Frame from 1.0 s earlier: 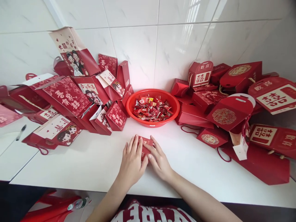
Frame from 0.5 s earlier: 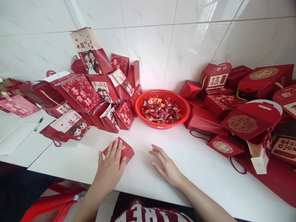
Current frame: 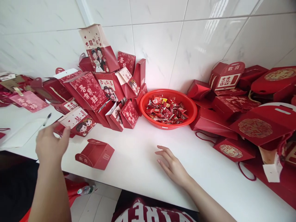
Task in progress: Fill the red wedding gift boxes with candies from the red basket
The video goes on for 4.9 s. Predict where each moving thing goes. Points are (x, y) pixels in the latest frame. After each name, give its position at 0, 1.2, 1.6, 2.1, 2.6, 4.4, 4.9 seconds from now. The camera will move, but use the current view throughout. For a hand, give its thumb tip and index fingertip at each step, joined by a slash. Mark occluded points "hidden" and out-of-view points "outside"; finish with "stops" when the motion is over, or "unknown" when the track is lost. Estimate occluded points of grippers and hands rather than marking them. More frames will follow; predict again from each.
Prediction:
small red gift box with tab handle: (96, 154) (96, 154) (96, 154) (96, 154) (104, 136) (77, 134) (58, 117)
red and cream cartoon couple gift box: (79, 123) (105, 129) (122, 132) stops
left hand: (73, 128)/(60, 125) (87, 127)/(82, 122) (114, 142)/(102, 129) (85, 141)/(57, 135) (105, 138)/(91, 127) (87, 137)/(82, 126) (64, 115)/(53, 108)

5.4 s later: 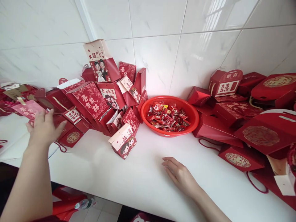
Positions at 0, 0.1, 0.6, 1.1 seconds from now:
small red gift box with tab handle: (56, 123) (49, 125) stops
red and cream cartoon couple gift box: (123, 142) (123, 142) (123, 143) (77, 102)
left hand: (69, 120)/(55, 110) (87, 126)/(79, 113) (121, 155)/(116, 149) (89, 119)/(78, 117)

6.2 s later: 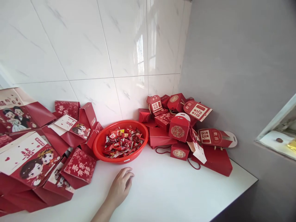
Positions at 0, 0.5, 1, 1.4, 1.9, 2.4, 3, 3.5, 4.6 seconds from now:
red gift box with gold emblem, white flaps and rope handle: (179, 128) (179, 128) (179, 128) (181, 127) (130, 194) (129, 189) (124, 184) (138, 195) (128, 193)
left hand: (130, 177)/(133, 177) (130, 177)/(134, 177) (130, 176)/(134, 176) (130, 177)/(134, 176) (116, 178)/(119, 166) (117, 179)/(124, 171) (114, 181)/(119, 171) (126, 206)/(131, 200) (117, 188)/(118, 193)

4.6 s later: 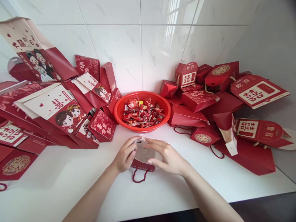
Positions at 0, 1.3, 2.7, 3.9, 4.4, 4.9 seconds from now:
red gift box with gold emblem, white flaps and rope handle: (144, 157) (141, 147) (144, 148) stops
left hand: (135, 151)/(136, 155) (143, 161)/(133, 131) (145, 163)/(136, 132) (134, 159)/(134, 131) unknown
right hand: (147, 162)/(143, 148) (151, 155)/(151, 135) (139, 122)/(137, 121) (144, 159)/(142, 156) (146, 163)/(147, 161) (146, 162)/(147, 160)

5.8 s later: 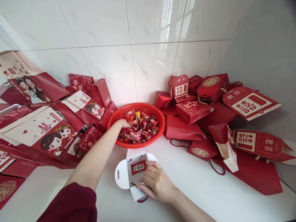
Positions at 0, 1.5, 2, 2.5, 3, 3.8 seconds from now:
red candy packet with gold lettering: hidden (140, 130) (133, 135) (144, 143) (144, 157) (140, 182)
left hand: (132, 122)/(130, 121) (133, 138)/(137, 136) (131, 149)/(136, 145) (128, 160)/(131, 157) (129, 167)/(130, 157) (129, 151)/(130, 146)
right hand: (140, 187)/(141, 184) (150, 166)/(148, 158) (129, 147)/(130, 145) (140, 151)/(143, 148) (145, 156)/(132, 151) (153, 144)/(153, 145)

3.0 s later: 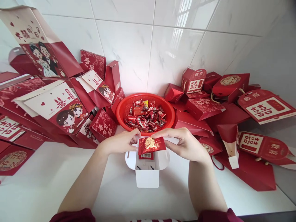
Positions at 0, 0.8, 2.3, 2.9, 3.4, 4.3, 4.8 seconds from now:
red candy packet with gold lettering: (152, 144) (145, 167) stops
left hand: (139, 150)/(140, 142) (139, 137)/(138, 132) (140, 136)/(135, 135) stops
right hand: (163, 141)/(151, 135) (164, 133)/(162, 134) (139, 117)/(139, 114) (138, 127)/(139, 118) (138, 118)/(141, 117) (148, 109)/(151, 108) (148, 112)/(150, 111)

